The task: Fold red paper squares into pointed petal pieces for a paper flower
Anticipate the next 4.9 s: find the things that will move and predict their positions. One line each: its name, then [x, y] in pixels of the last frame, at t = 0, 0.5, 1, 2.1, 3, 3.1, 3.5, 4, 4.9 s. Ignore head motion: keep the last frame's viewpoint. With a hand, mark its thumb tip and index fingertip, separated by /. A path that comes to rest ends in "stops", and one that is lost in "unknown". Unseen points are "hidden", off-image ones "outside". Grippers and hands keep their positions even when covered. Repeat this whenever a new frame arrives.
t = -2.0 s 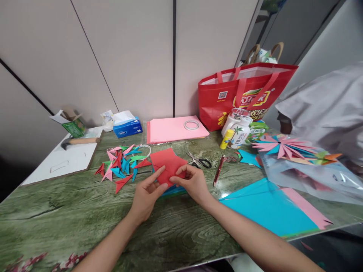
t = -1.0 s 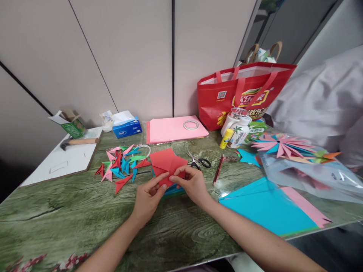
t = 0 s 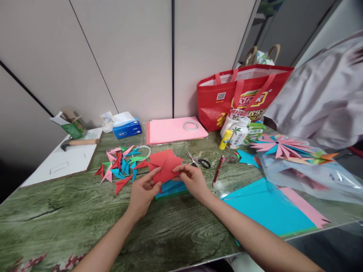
folded red paper square: [166, 168] [168, 171] [165, 173] [165, 177] [166, 173] stops
right hand: [179, 175]/[175, 173] [179, 170]/[179, 168] [173, 176]/[176, 174] [165, 197]/[166, 183] [169, 180]/[176, 180] [169, 180]/[175, 180] [168, 181]/[174, 180] [169, 180]/[174, 179] [171, 185]/[172, 179]

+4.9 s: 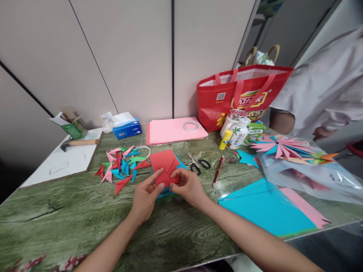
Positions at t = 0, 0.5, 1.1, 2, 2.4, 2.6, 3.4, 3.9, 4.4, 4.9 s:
folded red paper square: [166, 172] [164, 170] [163, 170] [165, 173] [169, 191] [163, 184] [172, 185] [174, 185] [172, 180] [164, 174]
left hand: [166, 184]/[162, 169] [163, 181]/[159, 165] [161, 183]/[159, 164] [161, 182]/[163, 169] [164, 180]/[164, 171] [159, 176]/[158, 177] [165, 181]/[166, 185] [164, 182]/[164, 188] [165, 184]/[169, 177] [159, 179]/[160, 170]
right hand: [171, 185]/[172, 179] [171, 182]/[170, 176] [172, 181]/[170, 176] [174, 172]/[174, 166] [171, 179]/[172, 168] [170, 180]/[170, 170] [169, 186]/[170, 170] [171, 185]/[170, 170] [171, 181]/[174, 165] [169, 188]/[165, 181]

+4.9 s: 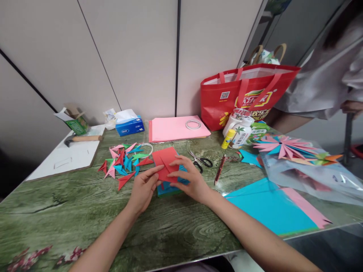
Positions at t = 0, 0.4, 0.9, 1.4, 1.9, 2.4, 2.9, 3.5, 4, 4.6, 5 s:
left hand: [162, 175]/[163, 167] [163, 175]/[164, 168] [165, 178]/[167, 169] [167, 178]/[167, 170] [165, 177]/[165, 170] [165, 177]/[165, 171] [167, 178]/[167, 173] [167, 178]/[167, 173] [167, 178]/[165, 172] [170, 182]/[171, 177] [168, 180]/[169, 174]
right hand: [172, 184]/[168, 177] [174, 177]/[172, 176] [176, 173]/[177, 171] [175, 175]/[173, 172] [176, 172]/[177, 172] [176, 173]/[186, 170] [175, 175]/[174, 172] [175, 174]/[172, 172] [175, 175]/[172, 171] [173, 180]/[170, 176] [173, 178]/[172, 171]

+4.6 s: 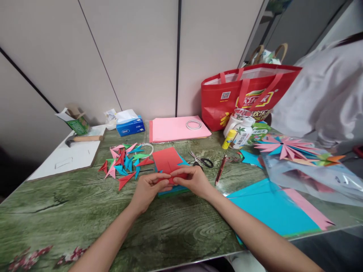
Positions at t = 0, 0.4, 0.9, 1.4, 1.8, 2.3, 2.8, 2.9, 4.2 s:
left hand: [171, 182]/[171, 177] [169, 180]/[169, 175] [168, 179]/[168, 173] [168, 179]/[167, 173] [168, 180]/[167, 174] [170, 180]/[168, 174] [168, 179]/[166, 172] [168, 179]/[166, 171] [164, 174]/[161, 167]
right hand: [174, 180]/[170, 177] [174, 178]/[173, 172] [176, 176]/[178, 172] [175, 175]/[177, 175] [175, 175]/[178, 176] [172, 179]/[180, 175] [174, 180]/[185, 168] [175, 180]/[185, 167] [176, 174]/[174, 171]

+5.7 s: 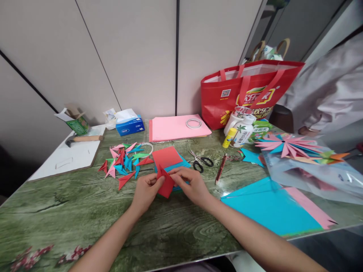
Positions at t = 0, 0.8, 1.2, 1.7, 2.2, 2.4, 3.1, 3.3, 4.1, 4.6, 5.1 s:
folded red paper square: [166, 183] [170, 189] [173, 193] [168, 186] [166, 184] [166, 184] [164, 181] [164, 182] [169, 189] [166, 185] [164, 181]
left hand: [167, 179]/[167, 185] [173, 185]/[169, 194] [174, 188]/[169, 199] [168, 180]/[168, 187] [166, 179]/[167, 184] [167, 180]/[168, 186] [164, 178]/[167, 179] [164, 178]/[165, 182] unknown
right hand: [172, 177]/[170, 182] [173, 174]/[168, 177] [176, 178]/[172, 181] [173, 179]/[167, 173] [173, 178]/[170, 183] [173, 183]/[169, 180] [172, 180]/[170, 175] [172, 183]/[165, 177] [167, 186]/[170, 183] [171, 182]/[165, 179] [172, 177]/[163, 175]

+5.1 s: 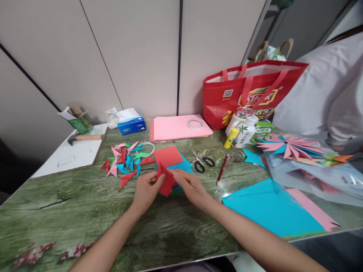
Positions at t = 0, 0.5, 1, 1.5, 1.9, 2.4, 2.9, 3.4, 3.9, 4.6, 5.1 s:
folded red paper square: [166, 180] [168, 186] [169, 187] [171, 185] [169, 183] [168, 184] [170, 184] [172, 183] stops
left hand: [167, 177]/[167, 182] [169, 181]/[167, 192] [172, 179]/[167, 179] [177, 184]/[170, 181] [173, 180]/[169, 178] [174, 180]/[167, 180] [173, 178]/[172, 180] [177, 185]/[173, 180] [177, 186]/[173, 180] [174, 183]/[171, 185] [175, 186]/[173, 184]
right hand: [174, 176]/[165, 174] [168, 191]/[169, 181] [171, 187]/[173, 181] [172, 182]/[172, 177] [172, 180]/[170, 176] [171, 183]/[168, 178] [172, 180]/[172, 176] stops

